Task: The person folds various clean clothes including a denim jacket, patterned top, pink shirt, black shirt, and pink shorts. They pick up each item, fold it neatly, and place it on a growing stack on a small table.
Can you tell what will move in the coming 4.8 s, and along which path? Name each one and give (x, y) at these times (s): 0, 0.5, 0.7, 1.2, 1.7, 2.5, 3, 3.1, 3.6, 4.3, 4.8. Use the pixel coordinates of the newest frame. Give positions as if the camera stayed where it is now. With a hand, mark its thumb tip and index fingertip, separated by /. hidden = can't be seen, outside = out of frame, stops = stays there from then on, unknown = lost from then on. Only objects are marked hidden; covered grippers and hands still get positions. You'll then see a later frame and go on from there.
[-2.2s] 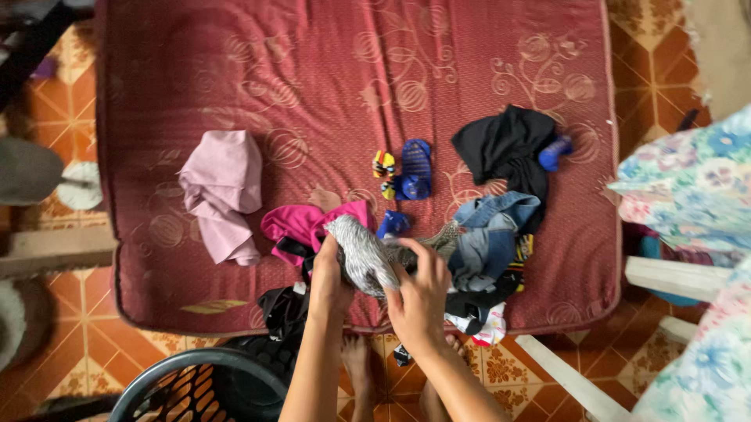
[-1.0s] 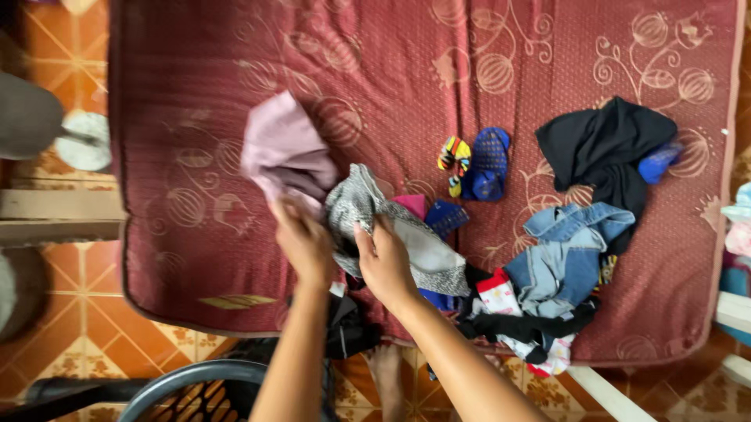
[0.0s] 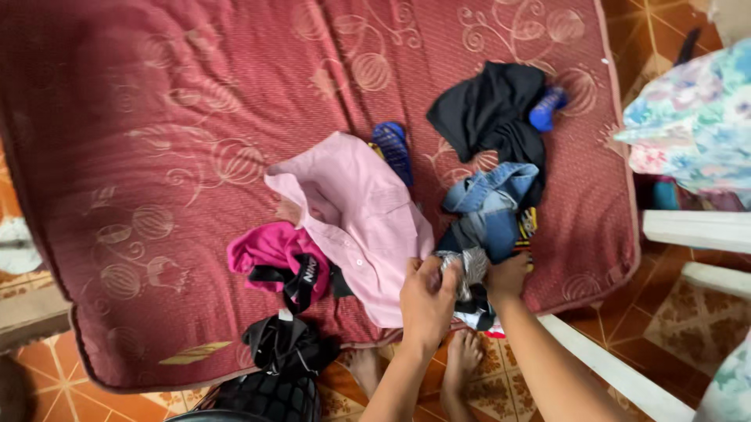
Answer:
black-and-white patterned top: (464, 270) (390, 260) (508, 406) hidden hidden hidden hidden hidden hidden hidden hidden
light pink shirt: (358, 223) (333, 228) (410, 293) hidden hidden outside hidden hidden hidden hidden hidden
blue denim buttoned vest: (487, 211) (443, 219) (454, 217) hidden hidden hidden hidden hidden hidden hidden hidden
left hand: (455, 267)/(445, 272) (360, 251)/(388, 246) (390, 279)/(431, 280) unknown
right hand: (485, 257)/(514, 257) (444, 263)/(439, 264) (516, 360)/(480, 316) unknown

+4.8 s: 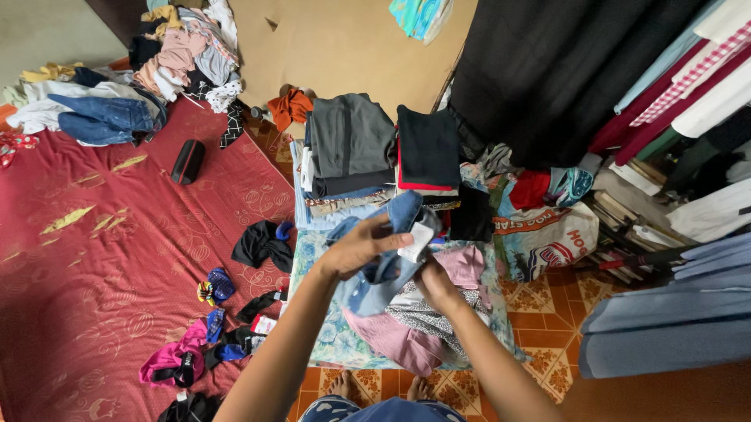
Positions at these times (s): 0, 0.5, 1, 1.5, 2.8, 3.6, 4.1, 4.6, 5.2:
blue denim buttoned vest: (387, 258) (403, 258) (417, 261) (367, 258) (409, 247) (414, 231) (420, 228) (334, 261) (416, 270)
left hand: (404, 239)/(407, 229) (335, 202)/(332, 202) (393, 228)/(402, 218) (390, 220)/(398, 220) (368, 254)/(369, 257) (351, 186)/(351, 196) (342, 206)/(346, 202) (353, 208)/(361, 212) (370, 258)/(362, 267)
right hand: (421, 253)/(407, 247) (427, 225)/(422, 227) (427, 217)/(423, 220) (403, 274)/(410, 268) (427, 286)/(441, 278) (517, 211)/(511, 192) (502, 194)/(494, 199) (419, 243)/(424, 219) (384, 198)/(386, 197)

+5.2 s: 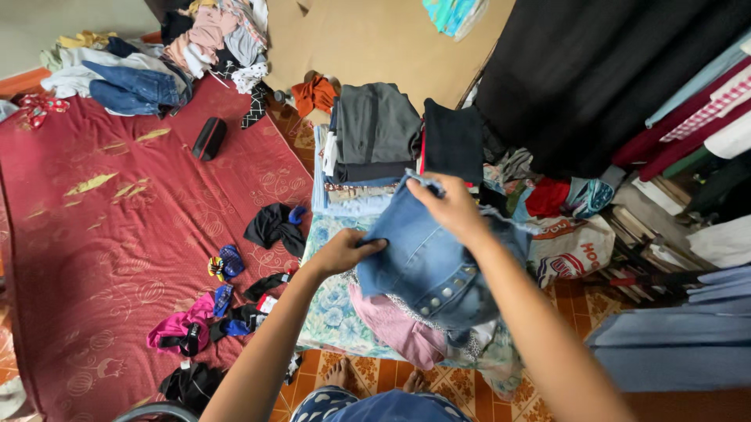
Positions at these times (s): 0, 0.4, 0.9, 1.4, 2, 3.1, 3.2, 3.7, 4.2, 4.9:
blue denim buttoned vest: (432, 260) (406, 232) (380, 248) (373, 255) (359, 228) (365, 273) (362, 269) (355, 271) (352, 262) (363, 275)
left hand: (386, 245)/(378, 254) (381, 213)/(385, 192) (370, 214)/(369, 204) (343, 249)/(348, 245) (335, 278)/(344, 264) (323, 299)/(336, 298) (330, 292)/(309, 296) (304, 287)/(289, 309) (377, 296)/(371, 273) (348, 263)/(342, 240)
right hand: (407, 185)/(408, 185) (445, 194)/(448, 205) (427, 205)/(427, 205) (381, 234)/(381, 224) (406, 275)/(397, 266) (403, 280)/(412, 281) (404, 277)/(412, 282) (400, 272)/(410, 274) (368, 289)/(376, 258) (380, 251)/(379, 231)

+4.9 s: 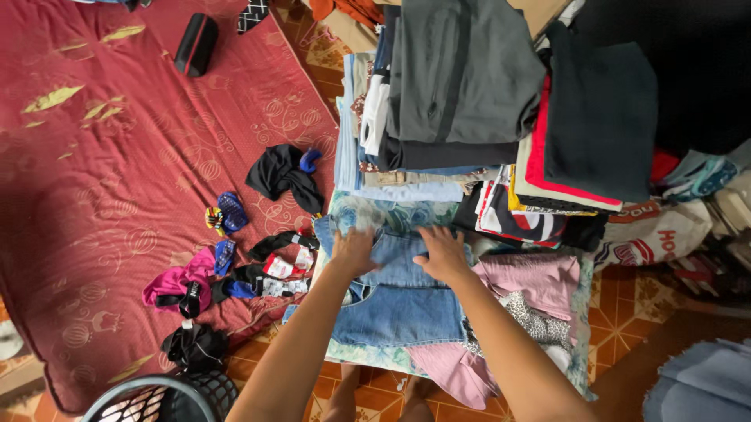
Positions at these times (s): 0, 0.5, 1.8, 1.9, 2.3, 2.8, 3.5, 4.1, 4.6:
blue denim buttoned vest: (393, 287) (371, 289) (365, 284) (365, 282) (363, 283) (372, 310) (365, 337) (339, 336) (329, 341)
left hand: (374, 264)/(369, 232) (292, 258)/(302, 251) (282, 240)/(279, 235) (274, 249)/(268, 233) (275, 266)/(262, 262) (319, 279)/(322, 268) (434, 376)/(393, 322) (336, 340)/(341, 328) (318, 357)/(331, 354)
right hand: (418, 257)/(420, 230) (414, 250)/(409, 227) (339, 255)/(347, 237) (343, 257)/(348, 227) (390, 258)/(402, 222) (435, 304)/(413, 295) (417, 317)/(425, 307) (353, 316)/(356, 293) (354, 302)/(364, 302)

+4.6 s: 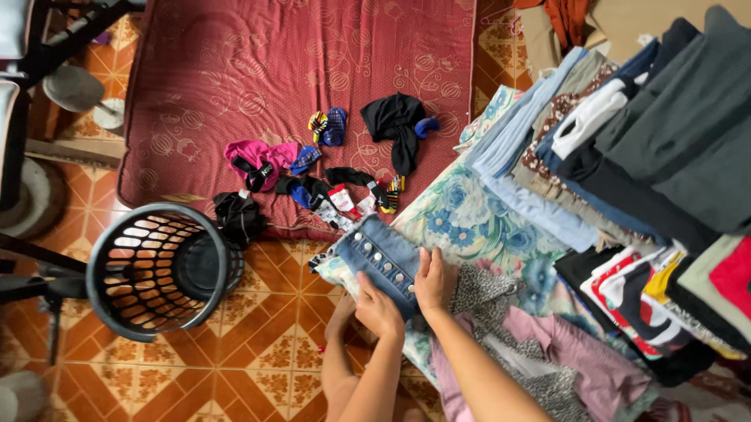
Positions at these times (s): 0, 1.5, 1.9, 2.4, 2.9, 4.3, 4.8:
black-and-white patterned top: (510, 346) (510, 346) (510, 346) (510, 346) (510, 346) (612, 390) (632, 303)
blue denim buttoned vest: (381, 265) (405, 266) (597, 316) outside outside outside outside
left hand: (364, 271)/(370, 277) (383, 248)/(385, 265) (542, 267)/(514, 256) outside outside (526, 248)/(530, 217) outside
right hand: (422, 248)/(428, 255) (409, 262)/(424, 245) (574, 299)/(577, 295) outside outside outside outside

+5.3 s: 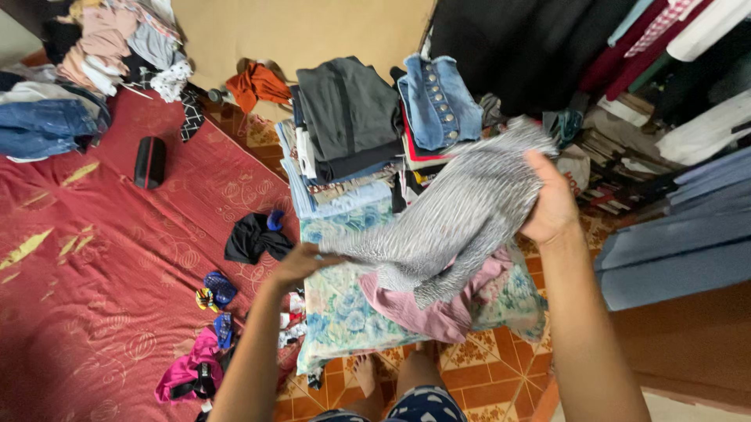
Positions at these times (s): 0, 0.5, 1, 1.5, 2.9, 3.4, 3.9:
black-and-white patterned top: (452, 217) (416, 242) (412, 226) (402, 279) (407, 284) (404, 270) (404, 272)
left hand: (342, 261)/(347, 256) (326, 214)/(331, 210) (330, 242)/(326, 246) (335, 292)/(331, 299) (391, 256)/(391, 251) (377, 254)/(374, 248) (390, 271)/(401, 256)
right hand: (527, 156)/(496, 156) (514, 182)/(495, 192) (503, 220)/(495, 223) (477, 265)/(480, 290) (447, 245)/(455, 231) (436, 248)/(446, 240) (430, 250)/(437, 230)

